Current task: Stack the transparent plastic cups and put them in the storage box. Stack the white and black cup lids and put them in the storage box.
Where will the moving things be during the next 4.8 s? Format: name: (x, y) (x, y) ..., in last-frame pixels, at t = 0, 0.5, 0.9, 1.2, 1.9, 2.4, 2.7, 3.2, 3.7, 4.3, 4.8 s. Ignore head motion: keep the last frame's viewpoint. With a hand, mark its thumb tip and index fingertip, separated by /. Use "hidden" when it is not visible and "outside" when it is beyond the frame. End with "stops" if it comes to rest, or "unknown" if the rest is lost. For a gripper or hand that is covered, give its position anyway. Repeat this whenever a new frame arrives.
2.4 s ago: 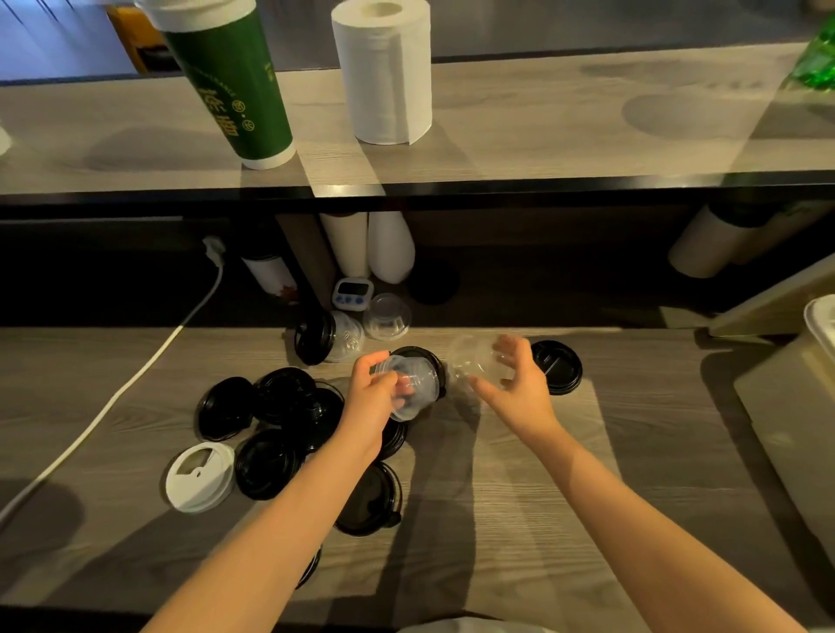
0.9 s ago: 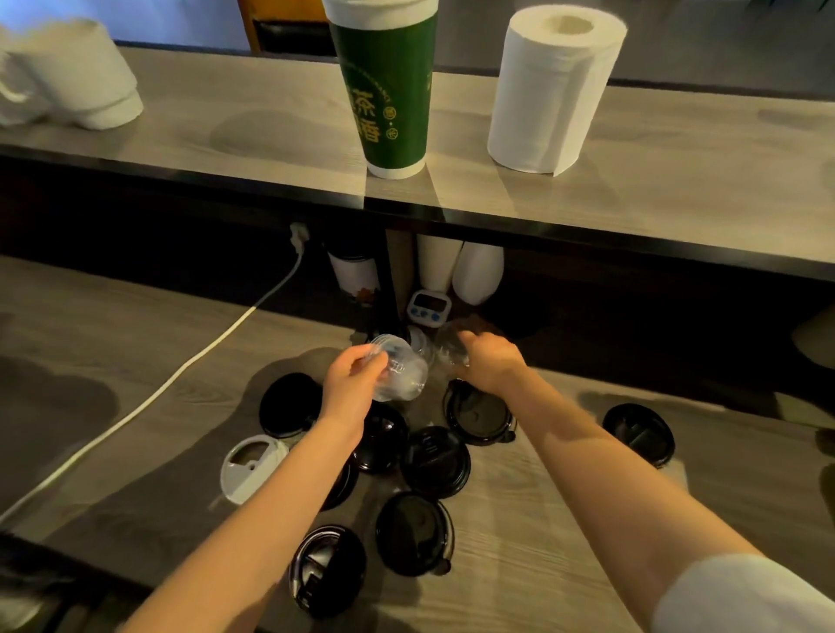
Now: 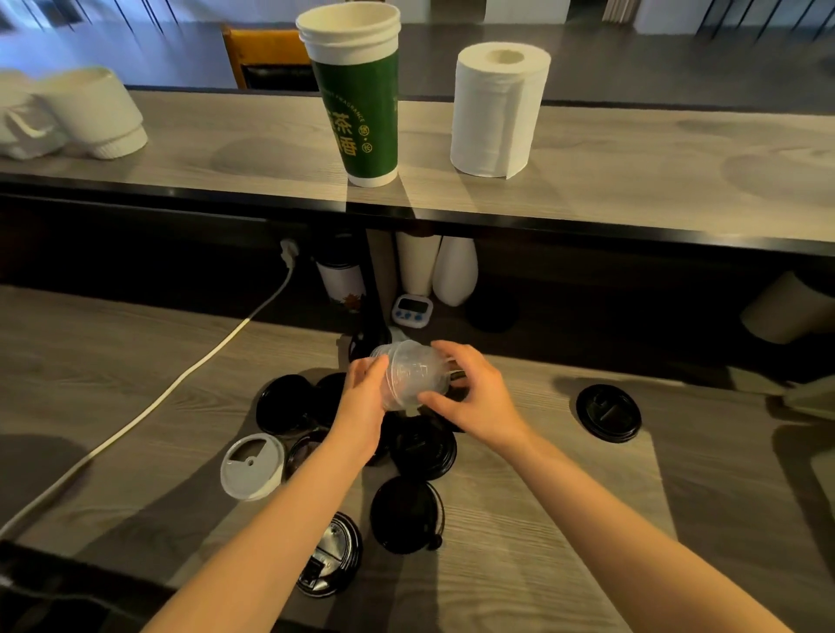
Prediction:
stack of transparent plastic cups: (407, 375) (458, 392) (608, 412) (815, 470) outside outside outside outside outside outside outside
left hand: (388, 355)/(390, 356) (451, 381)/(446, 359) (615, 459)/(551, 359) (785, 501)/(737, 396) outside outside outside outside outside (820, 475)/(788, 413) (468, 454)/(457, 411)
right hand: (417, 395)/(429, 344) (478, 417)/(474, 348) (607, 445)/(632, 374) (830, 518)/outside outside outside outside outside outside outside (546, 480)/(545, 432)

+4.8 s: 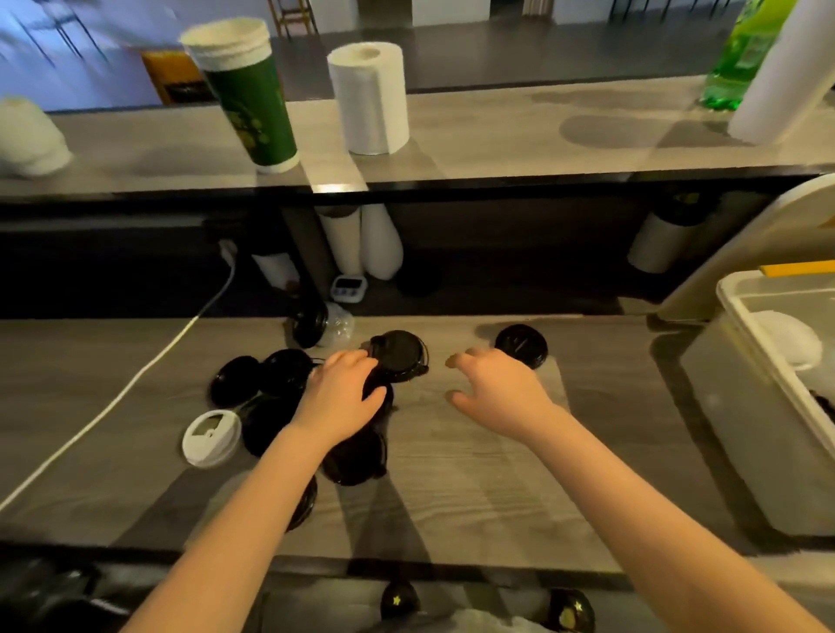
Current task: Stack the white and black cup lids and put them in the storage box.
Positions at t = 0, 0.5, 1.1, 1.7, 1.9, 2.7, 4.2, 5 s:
white cup lid: (211, 437) (211, 437) (224, 443) (219, 461) (228, 444) (567, 345) (779, 346) (812, 339)
black cup lid with tab: (355, 457) (355, 457) (353, 453) (359, 454) (351, 437) (687, 376) (810, 421) (824, 419)
left hand: (384, 382)/(376, 353) (243, 443)/(227, 406) (240, 458)/(190, 424) (205, 456)/(197, 440) (204, 437)/(207, 418) (562, 337)/(563, 300) (795, 333)/(792, 295) (819, 313)/(822, 291)
right hand: (443, 388)/(444, 355) (332, 469)/(344, 424) (333, 488)/(355, 425) (347, 448)/(347, 421) (342, 429)/(341, 402) (695, 368)/(712, 330) (822, 418)/(820, 395) outside

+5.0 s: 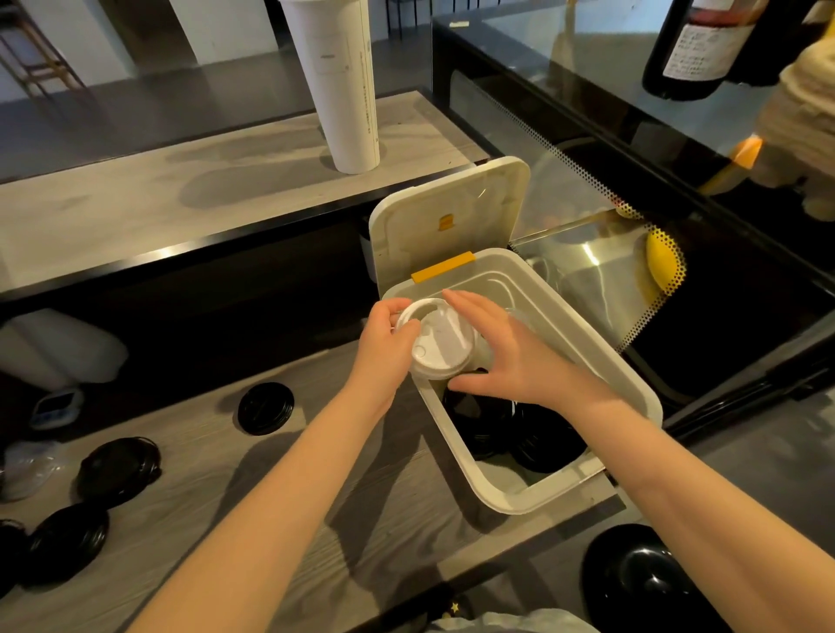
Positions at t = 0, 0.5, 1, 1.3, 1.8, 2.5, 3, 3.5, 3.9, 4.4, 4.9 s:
white cup lid: (436, 338) (448, 315) (437, 329) (436, 330) (448, 326) stops
black cup lid with tab: (119, 471) (119, 471) (119, 471) (119, 471) (119, 471) (121, 468) (140, 469) (178, 472) (213, 468) (244, 410) (390, 363)
black cup lid: (265, 407) (265, 407) (265, 407) (265, 407) (261, 408) (255, 409) (258, 409) (259, 417) (258, 423) (297, 382) (538, 372)
left hand: (415, 320)/(415, 299) (415, 343)/(400, 306) (416, 347)/(401, 307) (414, 349)/(403, 307) (298, 369)/(287, 337) (99, 479)/(78, 453) (129, 469)/(97, 459) (173, 468)/(152, 448) (206, 467)/(184, 449) (239, 405)/(219, 382) (390, 359)/(366, 331)
right hand: (444, 379)/(442, 293) (443, 345)/(441, 281) (438, 340)/(433, 297) (438, 345)/(438, 315) (343, 344)/(337, 315) (237, 425)/(264, 391) (238, 425)/(272, 381) (252, 419)/(268, 392) (255, 424)/(265, 403) (302, 385)/(310, 343) (536, 376)/(531, 332)

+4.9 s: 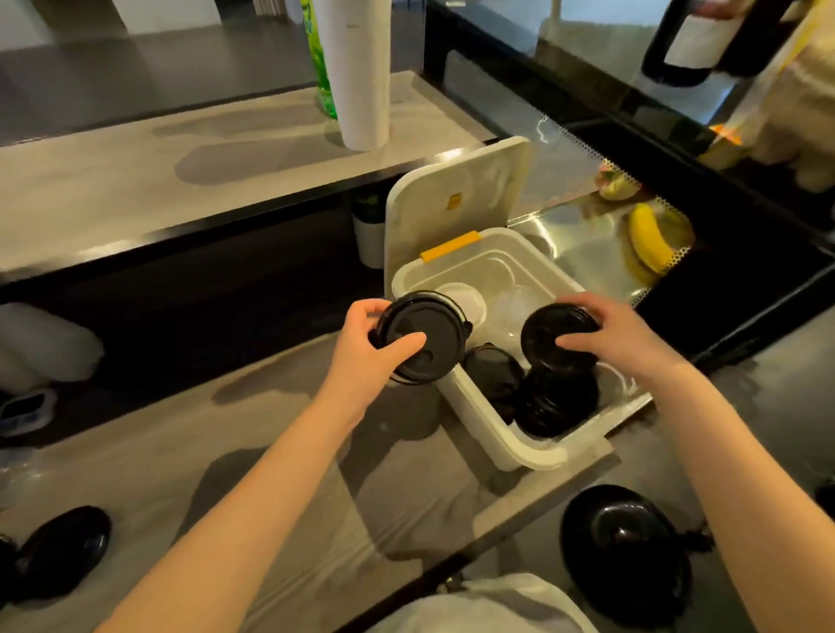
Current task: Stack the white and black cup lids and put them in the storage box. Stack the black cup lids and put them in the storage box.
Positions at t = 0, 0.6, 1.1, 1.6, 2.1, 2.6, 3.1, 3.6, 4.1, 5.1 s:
black cup lid with tab: (423, 337) (474, 327) (484, 325) (495, 327) (515, 344) (507, 366) (499, 365) (486, 378) hidden hidden
black cup lid: (560, 339) (568, 381) (562, 387) (568, 396) (568, 396) (568, 396) (568, 396) (568, 396) hidden hidden
left hand: (423, 333)/(396, 307) (466, 324)/(441, 299) (474, 323)/(448, 296) (484, 312)/(461, 292) (504, 327)/(476, 331) (483, 333)/(466, 325) (463, 329)/(460, 325) (285, 389)/(279, 350) outside outside
right hand: (555, 344)/(548, 304) (565, 373)/(541, 340) (549, 411)/(540, 353) (530, 352)/(532, 304) (512, 330)/(510, 317) (504, 351)/(498, 320) (494, 361)/(487, 334) (331, 388)/(324, 345) (70, 580)/(81, 534) (38, 607)/(53, 509)

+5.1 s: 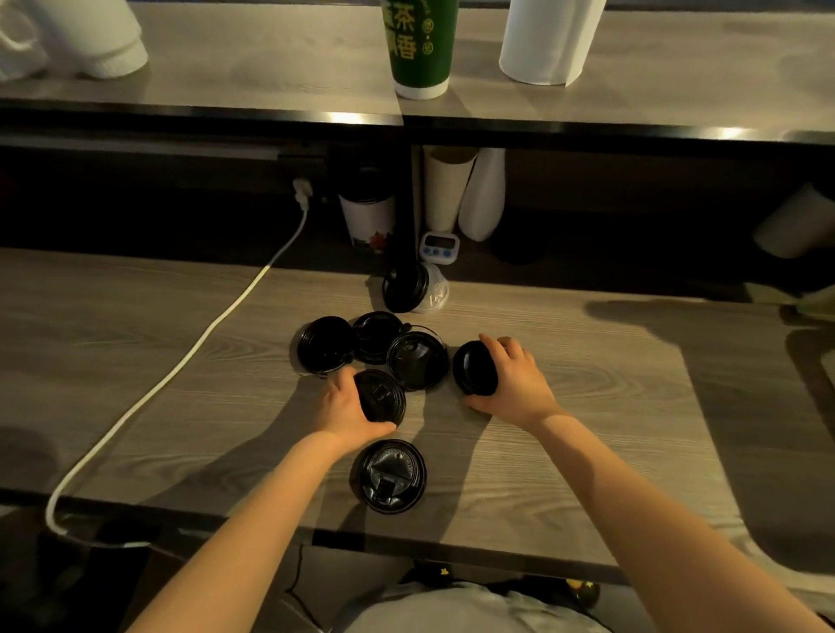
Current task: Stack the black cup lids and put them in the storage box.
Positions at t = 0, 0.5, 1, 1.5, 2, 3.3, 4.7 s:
black cup lid: (378, 398) (390, 383) (426, 366) (435, 360) (439, 375) (363, 379) (496, 380)
black cup lid: (476, 368) (446, 368) (472, 356) (504, 346) (511, 372) (523, 393) hidden
black cup lid: (390, 475) (390, 475) (390, 475) (390, 475) (390, 475) (400, 461) (501, 381)
left hand: (393, 425)/(356, 377) (412, 411)/(370, 358) (418, 365)/(427, 342) (426, 361)/(428, 351) (435, 375)/(439, 357) (362, 382)/(350, 361) (494, 383)/(492, 353)
right hand: (465, 400)/(482, 334) (426, 399)/(443, 331) (452, 391)/(477, 313) (482, 377)/(517, 310) (487, 404)/(523, 332) (403, 492)/(388, 417) (519, 379)/(518, 350)

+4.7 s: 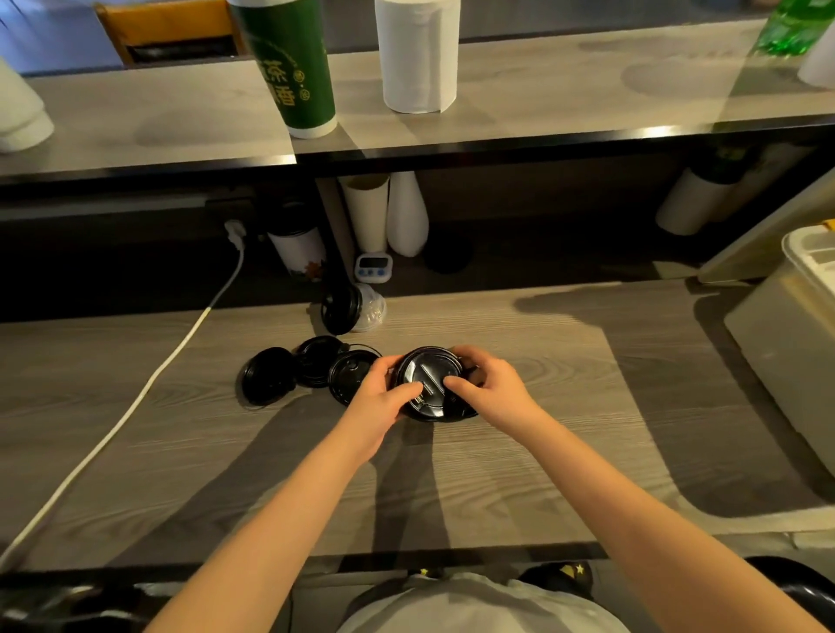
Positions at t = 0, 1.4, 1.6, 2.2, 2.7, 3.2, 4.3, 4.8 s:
black cup lid: (429, 384) (636, 318) (729, 305) outside outside outside outside outside
black cup lid: hidden (791, 304) outside outside outside outside hidden hidden
black cup lid: (429, 384) (639, 318) (734, 305) outside outside outside outside outside
left hand: (420, 386)/(417, 358) (627, 322)/(611, 292) (718, 307)/(703, 275) outside outside outside outside outside
right hand: (445, 379)/(443, 352) (753, 318)/(785, 274) outside outside outside outside outside outside

